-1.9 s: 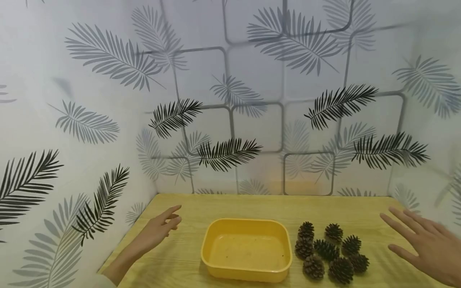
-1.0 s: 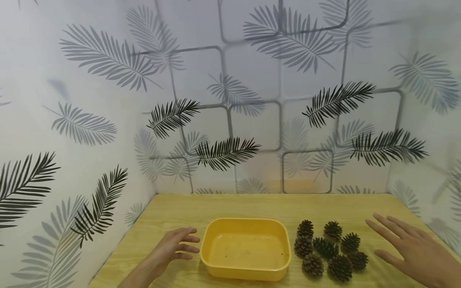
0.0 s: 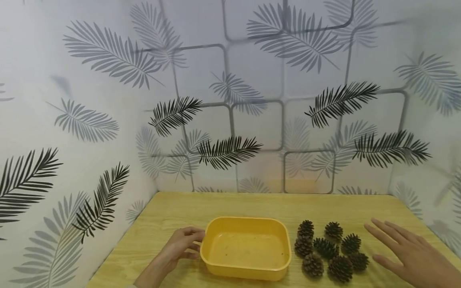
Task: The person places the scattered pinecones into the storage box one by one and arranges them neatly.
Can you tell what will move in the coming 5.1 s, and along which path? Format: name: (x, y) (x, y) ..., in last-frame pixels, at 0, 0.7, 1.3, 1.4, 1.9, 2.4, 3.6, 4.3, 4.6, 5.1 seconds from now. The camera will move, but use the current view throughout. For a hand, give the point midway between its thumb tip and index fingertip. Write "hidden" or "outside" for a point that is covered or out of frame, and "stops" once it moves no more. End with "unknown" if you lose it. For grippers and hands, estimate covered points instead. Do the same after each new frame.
right hand: (356, 231) (356, 233) (358, 232) (358, 233) (354, 234) (350, 235) (336, 245) (331, 256) (332, 256) (330, 248)

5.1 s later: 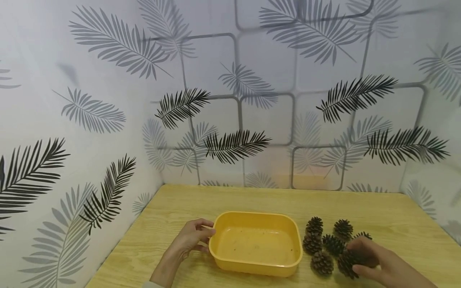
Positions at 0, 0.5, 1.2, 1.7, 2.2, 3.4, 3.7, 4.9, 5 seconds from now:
dark round pinecone: (350, 264) (348, 255) (335, 240) (318, 230) (311, 226) (285, 219) (275, 216) (255, 216) (253, 218)
right hand: (340, 247) (335, 237) (325, 223) (313, 215) (305, 212) (280, 207) (271, 204) (253, 205) (251, 206)

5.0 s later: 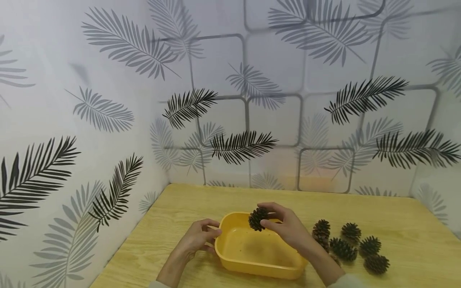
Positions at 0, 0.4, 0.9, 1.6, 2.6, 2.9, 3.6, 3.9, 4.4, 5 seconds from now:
dark round pinecone: (259, 219) (252, 221) (246, 224) (240, 226) (235, 229) stops
right hand: (258, 207) (251, 208) (245, 212) (238, 215) (238, 220) (242, 219) (250, 217) (256, 212) (269, 209) (286, 208)

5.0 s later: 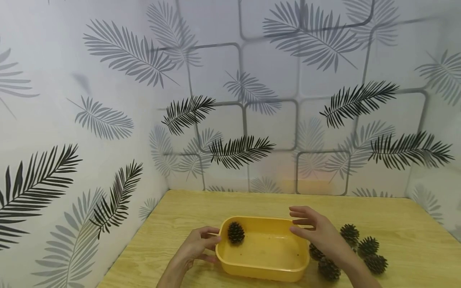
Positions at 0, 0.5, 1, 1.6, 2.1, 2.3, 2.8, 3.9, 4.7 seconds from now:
right hand: (285, 210) (300, 210) (310, 213) (317, 218) (320, 226) (322, 230) (323, 240) (322, 251) (321, 253)

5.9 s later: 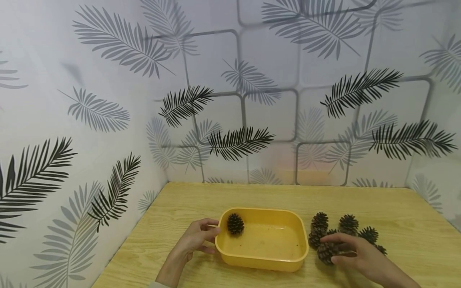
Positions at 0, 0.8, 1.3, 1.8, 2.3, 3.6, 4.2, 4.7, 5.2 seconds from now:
brown pinecone: (328, 252) (327, 246) (324, 241) (319, 235) (312, 231) (294, 228) (284, 230) (273, 233) (264, 234)
right hand: (319, 240) (319, 233) (316, 228) (311, 222) (304, 217) (289, 215) (279, 218) (270, 220) (261, 221)

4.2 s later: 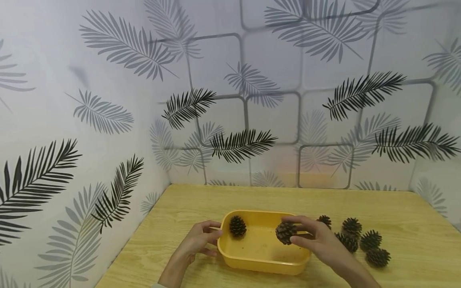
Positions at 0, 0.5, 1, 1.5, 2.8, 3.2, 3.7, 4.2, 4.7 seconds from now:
brown pinecone: (287, 233) (275, 235) (267, 237) (258, 237) (243, 239) (240, 241) (239, 244) (237, 247) (233, 251)
right hand: (282, 220) (272, 223) (264, 224) (255, 224) (239, 227) (236, 229) (235, 232) (233, 237) (233, 238)

